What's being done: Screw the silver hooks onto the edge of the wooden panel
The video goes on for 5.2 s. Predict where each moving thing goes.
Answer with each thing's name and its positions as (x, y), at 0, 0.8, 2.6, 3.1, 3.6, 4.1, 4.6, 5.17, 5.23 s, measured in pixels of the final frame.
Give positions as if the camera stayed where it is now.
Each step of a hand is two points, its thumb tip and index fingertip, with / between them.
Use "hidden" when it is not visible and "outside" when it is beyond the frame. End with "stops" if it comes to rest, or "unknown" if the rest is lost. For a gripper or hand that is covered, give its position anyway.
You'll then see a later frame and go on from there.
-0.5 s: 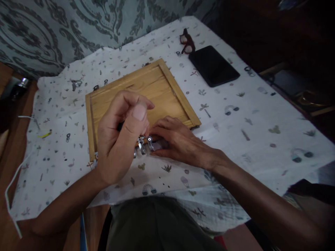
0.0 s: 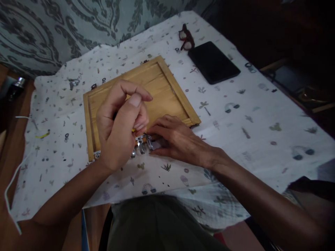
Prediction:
yellow and black screwdriver: (131, 129) (146, 132) hidden hidden (134, 109) (123, 111) (121, 147) (101, 133) (103, 133)
left hand: (143, 87)/(151, 104) (158, 91)/(160, 99) (175, 110)/(180, 125) (174, 98)/(174, 112) (158, 83)/(173, 89) (141, 74)/(156, 82) unknown

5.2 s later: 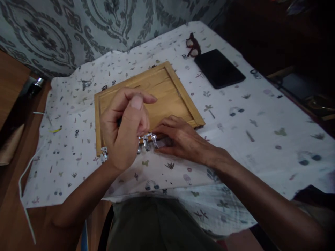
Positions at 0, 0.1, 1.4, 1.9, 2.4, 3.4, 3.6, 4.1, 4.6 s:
yellow and black screwdriver: (120, 122) (121, 122) hidden (133, 110) hidden (85, 152) (80, 158) (62, 177) (46, 194)
left hand: (146, 90)/(156, 107) (147, 90)/(157, 107) (158, 84)/(162, 114) (140, 81)/(154, 111) unknown

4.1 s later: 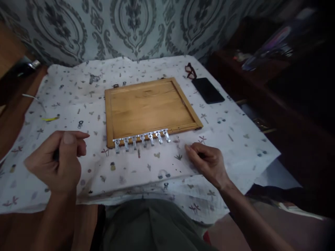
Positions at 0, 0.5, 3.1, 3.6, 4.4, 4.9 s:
yellow and black screwdriver: (82, 160) (54, 181) (135, 114) stops
silver metal hook: (93, 79) (93, 79) (87, 77) (101, 92) (159, 155) (183, 132)

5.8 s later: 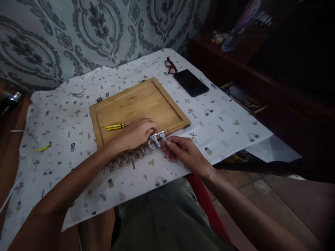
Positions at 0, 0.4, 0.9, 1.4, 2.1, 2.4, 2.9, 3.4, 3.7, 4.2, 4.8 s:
left hand: (151, 129)/(155, 134) (151, 130)/(157, 136) (150, 131)/(155, 137) (150, 132)/(154, 139) (145, 136)/(152, 144) (149, 135)/(153, 144) (151, 136)/(157, 140) (152, 138)/(161, 134) (151, 137)/(162, 133) stops
right hand: (163, 141)/(160, 147) (161, 140)/(161, 148) (161, 140)/(161, 147) (161, 141)/(161, 148) (161, 141)/(162, 148) (164, 141)/(163, 138) (168, 148)/(162, 147) (171, 150)/(164, 145) stops

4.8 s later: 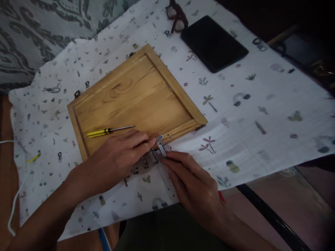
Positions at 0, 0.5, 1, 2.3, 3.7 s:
left hand: (142, 151)/(159, 142) (139, 153)/(158, 143) (136, 152)/(157, 141) (139, 154)/(158, 142) (138, 157)/(157, 142)

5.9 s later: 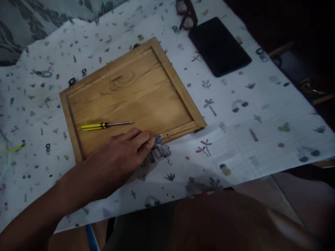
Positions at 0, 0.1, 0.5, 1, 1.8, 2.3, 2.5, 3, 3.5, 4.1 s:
left hand: (133, 153)/(157, 140) (136, 155)/(158, 142) (136, 154)/(155, 140) (137, 153)/(156, 139) (138, 152)/(158, 139) (138, 153)/(158, 141) (141, 153)/(156, 142) (139, 155)/(158, 141) (143, 155)/(154, 148) (145, 155)/(157, 144)

